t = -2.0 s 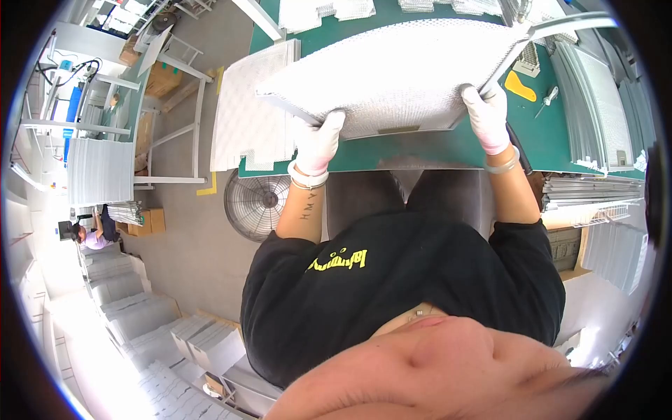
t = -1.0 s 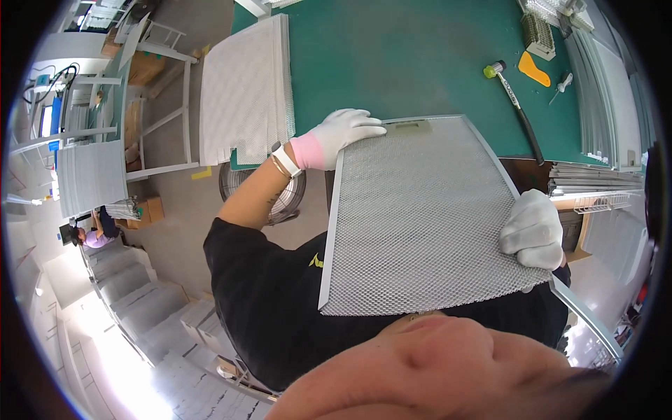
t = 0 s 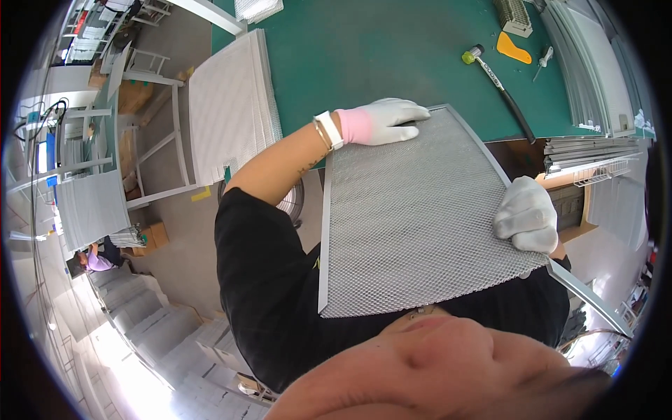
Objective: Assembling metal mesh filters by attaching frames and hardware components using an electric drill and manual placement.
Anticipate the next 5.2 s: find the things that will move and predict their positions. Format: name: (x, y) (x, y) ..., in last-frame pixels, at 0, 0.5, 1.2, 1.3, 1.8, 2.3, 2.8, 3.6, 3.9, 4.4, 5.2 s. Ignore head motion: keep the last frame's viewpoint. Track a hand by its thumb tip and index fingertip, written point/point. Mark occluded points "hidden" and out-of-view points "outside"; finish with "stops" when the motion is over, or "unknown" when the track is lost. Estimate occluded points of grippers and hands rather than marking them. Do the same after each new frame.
framed metal mesh filter: (418, 205) (406, 91) (408, 151) (419, 191) (421, 203) (420, 203) (395, 152) (383, 63) (384, 57) (381, 66) (376, 75)
left hand: (416, 132)/(427, 114) (254, 132)/(240, 110) (327, 179)/(334, 151) (360, 171)/(365, 145) (358, 161)/(371, 133) (347, 145)/(354, 121) (319, 210)/(311, 174) (348, 126)/(337, 112) (344, 120)/(326, 111) (283, 71)/(270, 52) (265, 63)/(255, 52)
right hand: (505, 244)/(526, 234) (540, 71)/(516, 40) (563, 133)/(544, 131) (563, 226)/(544, 188) (447, 294)/(430, 238) (475, 293)/(459, 243) (564, 129)/(534, 110) (525, 20)/(517, 5) (530, 19)/(523, 6) (529, 26)/(524, 14) (514, 27)/outside

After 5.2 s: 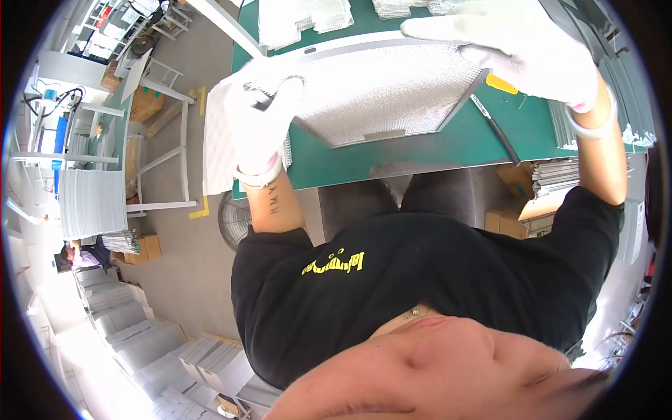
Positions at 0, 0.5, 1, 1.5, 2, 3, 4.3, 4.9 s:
framed metal mesh filter: (380, 92) (359, 95) (363, 91) (361, 95) (367, 92) (376, 84) (373, 75) (361, 69)
yellow plastic scraper: hidden hidden hidden hidden hidden (500, 81) hidden (520, 93)
left hand: (290, 79)/(284, 68) (292, 65)/(236, 60) (276, 59)/(256, 35) (270, 61)/(251, 38) (272, 63)/(250, 43) (267, 72)/(243, 56) (297, 19)/outside (278, 19)/outside
right hand: (482, 52)/(426, 14) (415, 54)/(374, 45) (425, 56)/(428, 44) (419, 48)/(404, 42) (396, 32)/(357, 25) (509, 91)/(500, 71) (365, 141)/(361, 139) (533, 101)/(539, 96)

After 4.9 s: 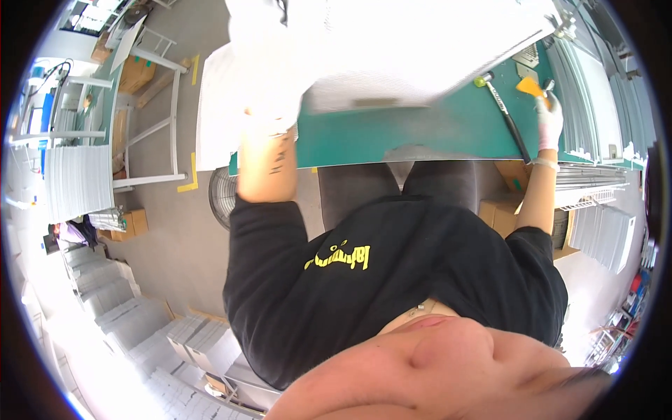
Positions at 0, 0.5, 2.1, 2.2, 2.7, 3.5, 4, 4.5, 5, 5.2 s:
framed metal mesh filter: (394, 50) (378, 54) (391, 50) (391, 49) (397, 45) (355, 60) (373, 68) (378, 124) (473, 192) (478, 194)
black-handled mallet: (505, 113) (520, 115) (511, 114) stops
electric drill with gray screw feeder: hidden hidden hidden hidden (521, 7) outside (510, 14) (529, 35) (520, 74) (518, 89)
left hand: outside (482, 80)/(517, 79) (504, 68)/(493, 69) (505, 67)/(494, 66) (510, 73)/(506, 64) (487, 76)/(482, 66) (477, 117)/(464, 117) (352, 149)/(349, 129) (462, 177)/(445, 164) (464, 181)/(463, 158)
right hand: (539, 96)/(545, 92) (520, 128)/(520, 120) unknown

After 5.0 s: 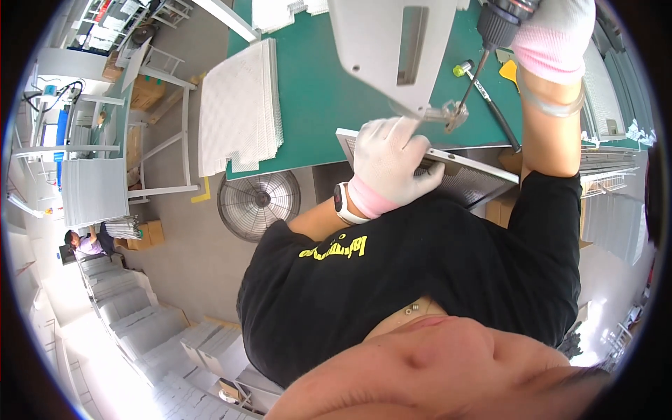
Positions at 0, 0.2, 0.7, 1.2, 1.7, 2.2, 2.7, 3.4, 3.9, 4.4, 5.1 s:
framed metal mesh filter: (441, 173) (446, 174) (459, 181) (467, 189) (458, 173) (432, 133) (574, 85) (591, 76) stops
electric drill with gray screw feeder: (446, 37) (444, 51) (453, 59) (456, 82) (471, 54) (575, 38) hidden hidden hidden hidden hidden
notched metal mesh sheet: hidden hidden hidden hidden hidden (243, 99) (243, 99) (211, 64) (381, 84) (373, 81) (373, 81)
left hand: (436, 162)/(416, 150) (440, 167)/(435, 143) (446, 173)/(449, 147) (450, 184)/(450, 153) (445, 164)/(448, 132) (431, 116)/(419, 97) (266, 143)/(232, 127) (239, 151)/(221, 119) (331, 28)/(316, 23) outside (251, 11)/(238, 6)

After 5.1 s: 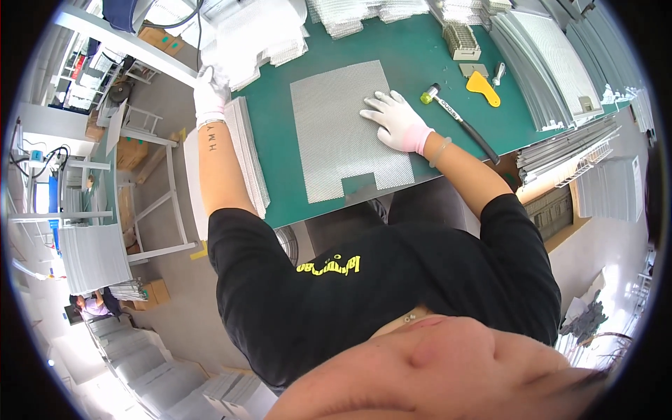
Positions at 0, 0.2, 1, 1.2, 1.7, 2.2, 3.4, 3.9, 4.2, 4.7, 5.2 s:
notched metal mesh sheet: (254, 37) (257, 37) (263, 65) (258, 68) (329, 119) (346, 130) (356, 114) (356, 114) (356, 114) (356, 114) hidden
notched metal mesh sheet: hidden hidden hidden hidden hidden hidden (361, 9) (381, 9) (371, 3) (350, 118) (353, 122)
left hand: (220, 69)/(207, 64) (214, 66)/(216, 60) (219, 86)/(217, 77) (211, 96)/(210, 87) (316, 175)/(305, 163) (337, 169)/(317, 161) (334, 140)/(318, 115) outside outside (336, 182)/(300, 165) (337, 168)/(304, 151)
right hand: (385, 129)/(369, 111) (388, 127)/(370, 110) (388, 111)/(367, 99) (384, 110)/(362, 99) (409, 126)/(411, 84) (401, 133)/(403, 96) outside (398, 4)/outside outside (415, 151)/(413, 114) (406, 141)/(407, 110)

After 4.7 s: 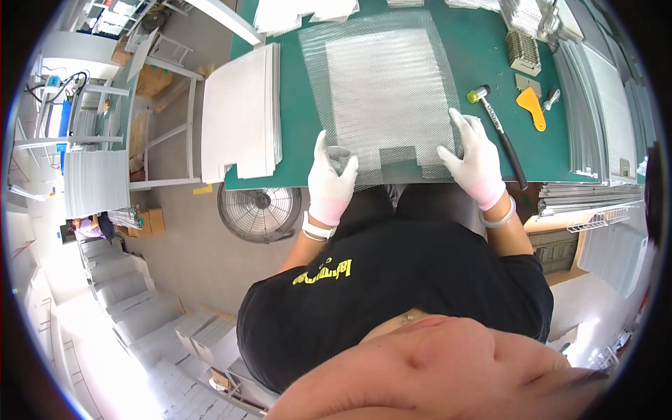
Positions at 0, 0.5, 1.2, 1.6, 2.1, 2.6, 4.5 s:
notched metal mesh sheet: hidden hidden hidden (317, 14) (311, 31) (384, 94) (398, 95)
left hand: (354, 156)/(319, 130) (359, 141)/(328, 116) (358, 141)/(329, 115) (362, 138)/(347, 101) (287, 145)/(295, 115) (357, 139)/(324, 113) (355, 156)/(334, 121)
right hand: (444, 147)/(453, 109) (437, 133)/(446, 102) (438, 134)/(445, 106) outside (393, 4)/outside (447, 140)/(449, 116) (575, 71)/(591, 57)

